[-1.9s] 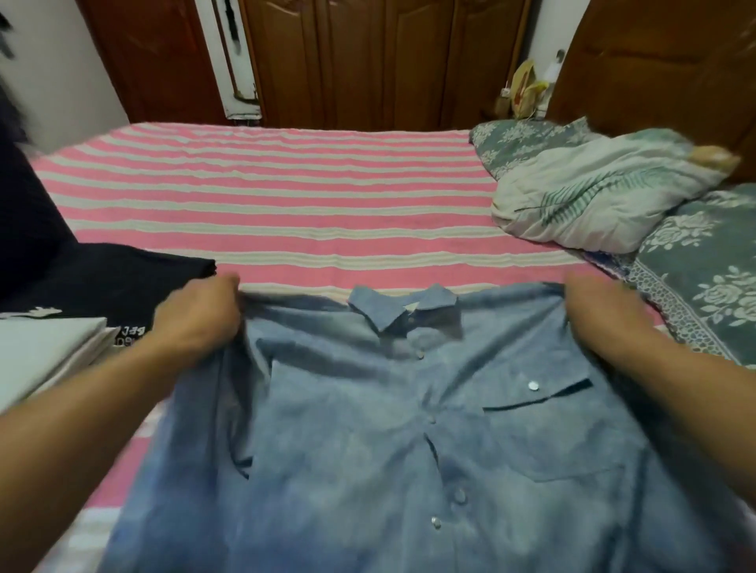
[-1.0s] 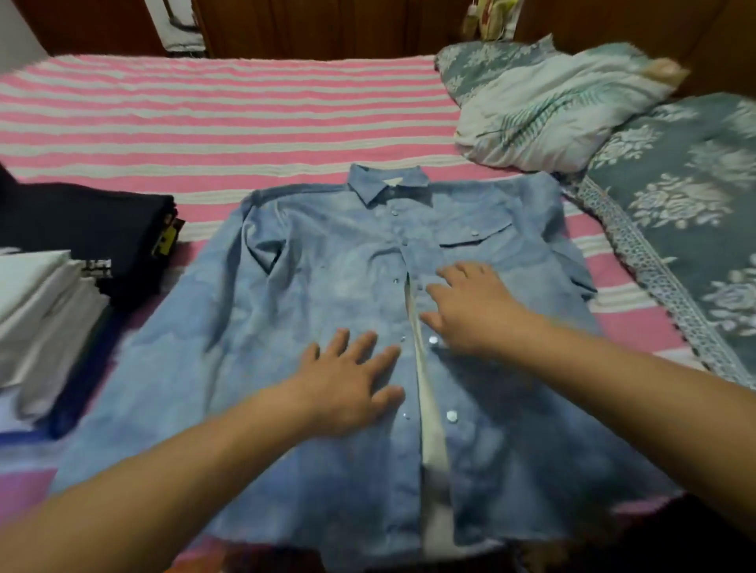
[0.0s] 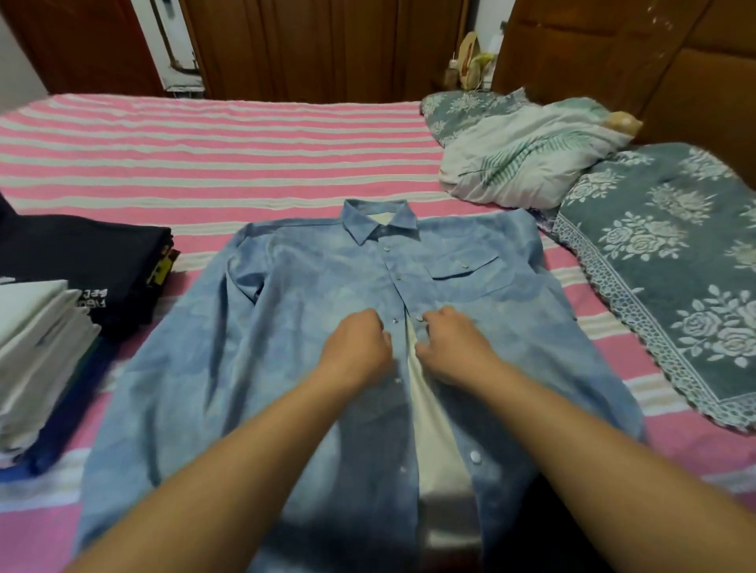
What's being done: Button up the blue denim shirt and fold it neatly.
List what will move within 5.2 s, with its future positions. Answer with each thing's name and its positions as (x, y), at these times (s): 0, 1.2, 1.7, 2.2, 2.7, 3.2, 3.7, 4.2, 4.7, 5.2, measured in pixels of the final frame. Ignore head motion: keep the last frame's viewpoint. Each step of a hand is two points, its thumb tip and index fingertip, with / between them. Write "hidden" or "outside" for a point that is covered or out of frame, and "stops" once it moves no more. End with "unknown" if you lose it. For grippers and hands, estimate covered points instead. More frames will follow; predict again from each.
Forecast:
blue denim shirt: (402, 354) (393, 354) (393, 359) (392, 365) (390, 359) (394, 339) (395, 338) (389, 341) stops
left hand: (384, 333)/(373, 335) (382, 301)/(376, 310) (389, 319)/(389, 322) (385, 325)/(385, 328) (373, 324)/(372, 338) (189, 405)/(163, 390) (268, 402)/(226, 392) (364, 396)/(358, 382) (391, 392)/(371, 387) (391, 393)/(391, 391)
right hand: (416, 344)/(427, 326) (418, 314)/(418, 316) (392, 309)/(395, 314) (401, 326)/(388, 318) (410, 347)/(400, 329) (471, 394)/(461, 392) (461, 401)/(445, 371) (434, 391)/(436, 392) (418, 380)/(417, 382) (413, 376)/(406, 371)

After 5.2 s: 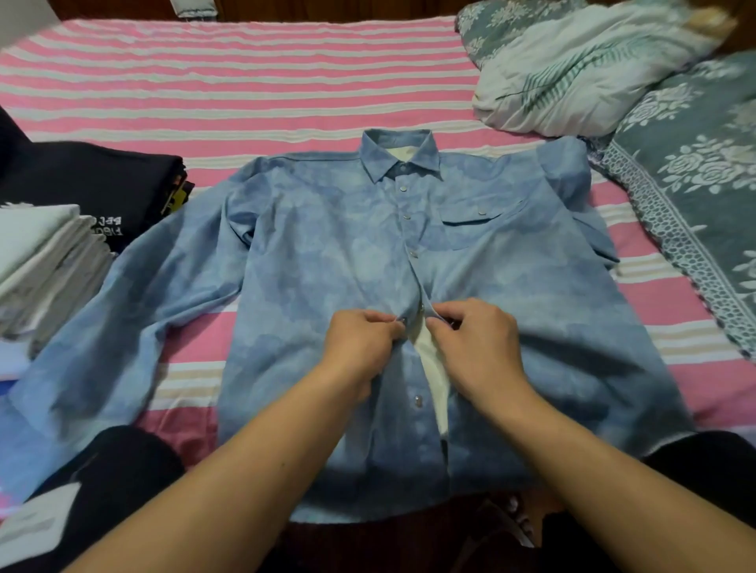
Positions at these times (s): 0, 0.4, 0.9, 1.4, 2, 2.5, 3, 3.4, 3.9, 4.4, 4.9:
blue denim shirt: (413, 289) (411, 294) (408, 295) (409, 295) (420, 303) (419, 304) (414, 309) (413, 311) (415, 314) (417, 315) (421, 311)
left hand: (406, 332)/(407, 330) (406, 330)/(415, 330) (409, 333)/(417, 333) (403, 346)/(407, 326) (426, 405)/(400, 421) (408, 443)/(390, 437) (416, 442)/(429, 427) (414, 434)/(432, 428) (419, 430)/(434, 426) (384, 400)/(360, 426) (224, 394)/(201, 395)
right hand: (431, 314)/(423, 310) (416, 330)/(408, 316) (418, 337)/(410, 331) (428, 353)/(405, 329) (481, 412)/(492, 400) (496, 405)/(485, 403) (429, 429)/(420, 411) (425, 436)/(420, 432) (429, 432)/(428, 440) (464, 357)/(474, 389) (638, 403)/(665, 397)

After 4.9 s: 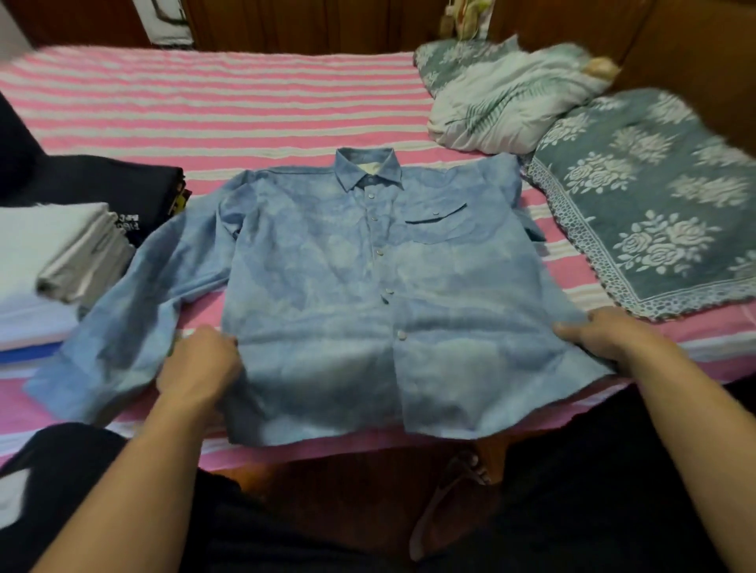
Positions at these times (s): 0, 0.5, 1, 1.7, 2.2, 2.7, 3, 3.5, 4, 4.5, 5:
blue denim shirt: (385, 278) (386, 279) (381, 268) (388, 240) (432, 81) (468, 114) (413, 201) (384, 209) (244, 58) outside outside
left hand: (232, 348)/(211, 352) (331, 271)/(313, 269) (400, 232)/(400, 216) (344, 222)/(349, 215) (426, 194)/(412, 172) (556, 196)/(535, 196) (542, 190)/(528, 196) (333, 150)/(344, 149) outside unknown
right hand: (543, 338)/(564, 336) (576, 259)/(569, 261) (491, 232)/(507, 229) (478, 207)/(470, 210) (632, 64)/(626, 68) (742, 149)/outside (553, 178)/(554, 164) (456, 146)/(452, 150) outside (63, 3)/outside (92, 156)/(83, 187)

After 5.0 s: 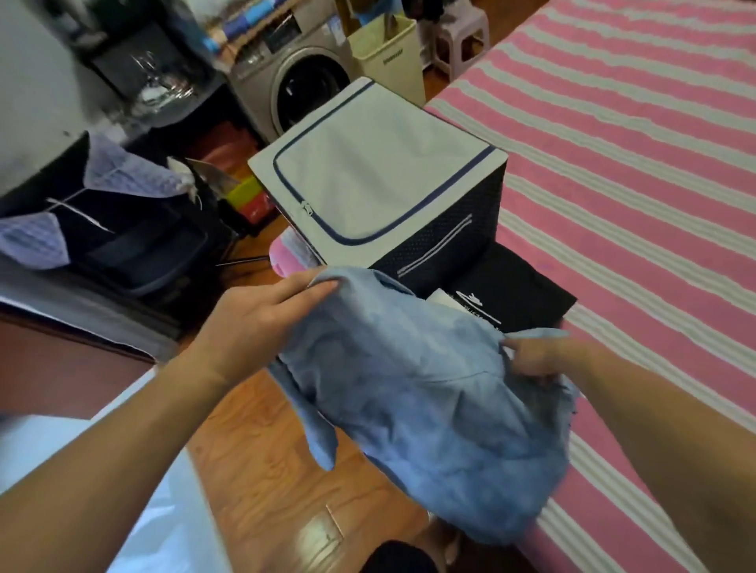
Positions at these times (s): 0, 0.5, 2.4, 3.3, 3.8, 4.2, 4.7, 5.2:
blue denim shirt: (431, 402) (420, 412) outside (733, 496) (753, 505) (705, 483) (723, 496) outside
left hand: (295, 304)/(327, 275) (284, 377)/(316, 346) outside (528, 411)/(517, 400) (538, 271)/(543, 238) (505, 301)/(499, 285) (652, 564)/(678, 538) outside
right hand: (517, 366)/(500, 348) (499, 411)/(477, 404) outside outside (724, 524)/(749, 501) outside outside unknown

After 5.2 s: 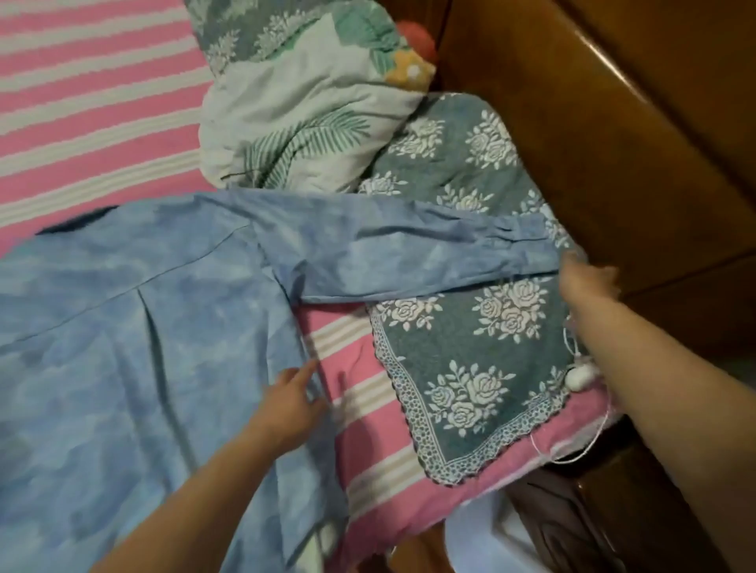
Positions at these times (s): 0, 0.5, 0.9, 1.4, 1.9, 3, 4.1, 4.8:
blue denim shirt: (130, 431) (150, 417) (172, 386) (164, 389) (159, 427) (170, 405) (154, 444) (145, 424)
left hand: (320, 401)/(313, 364) (323, 364)/(314, 344) (287, 317)/(289, 303) (312, 327)/(314, 315) (138, 543)/(123, 539) outside outside outside
right hand: (568, 252)/(593, 277) (529, 249)/(536, 249) (560, 235)/(563, 223) (534, 240)/(537, 240) (319, 438)/(324, 440) (350, 478)/(369, 473) (166, 409)/(175, 364) (164, 280)/(187, 254)

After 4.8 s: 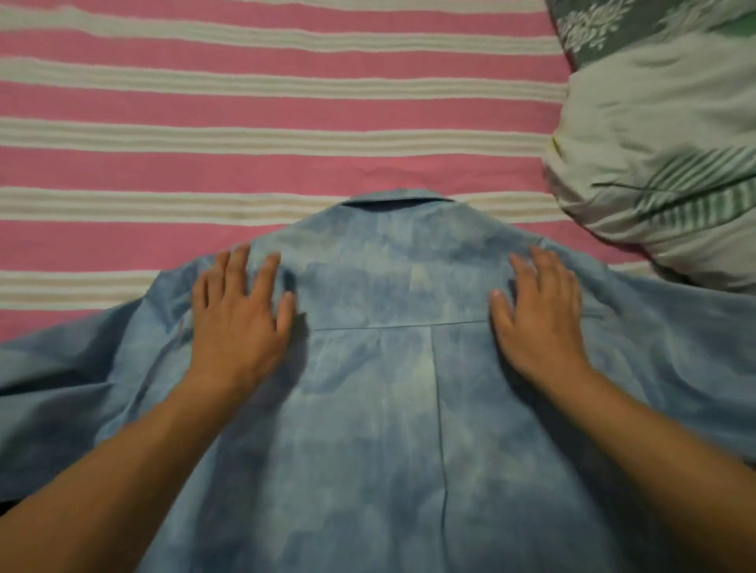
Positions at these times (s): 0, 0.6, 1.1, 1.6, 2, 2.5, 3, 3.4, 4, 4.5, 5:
blue denim shirt: (408, 473) (408, 392) (411, 404) (412, 383) (418, 360) (406, 428) (406, 428) (406, 428) (452, 461) (466, 537) (387, 499)
left hand: (281, 295)/(264, 261) (344, 186)/(332, 184) (379, 264)/(374, 231) (373, 195)/(360, 206) (360, 178)/(359, 174) (393, 280)/(387, 243) (440, 306)/(425, 261) (643, 439)/(612, 375) (601, 442)/(592, 390) outside/(694, 559) (96, 491)/(196, 486)
right hand: (497, 294)/(519, 265) (470, 200)/(464, 189) (426, 246)/(442, 207) (438, 193)/(448, 191) (471, 184)/(483, 167) (435, 260)/(447, 227) (470, 305)/(480, 269) outside outside outside outside/(382, 407)

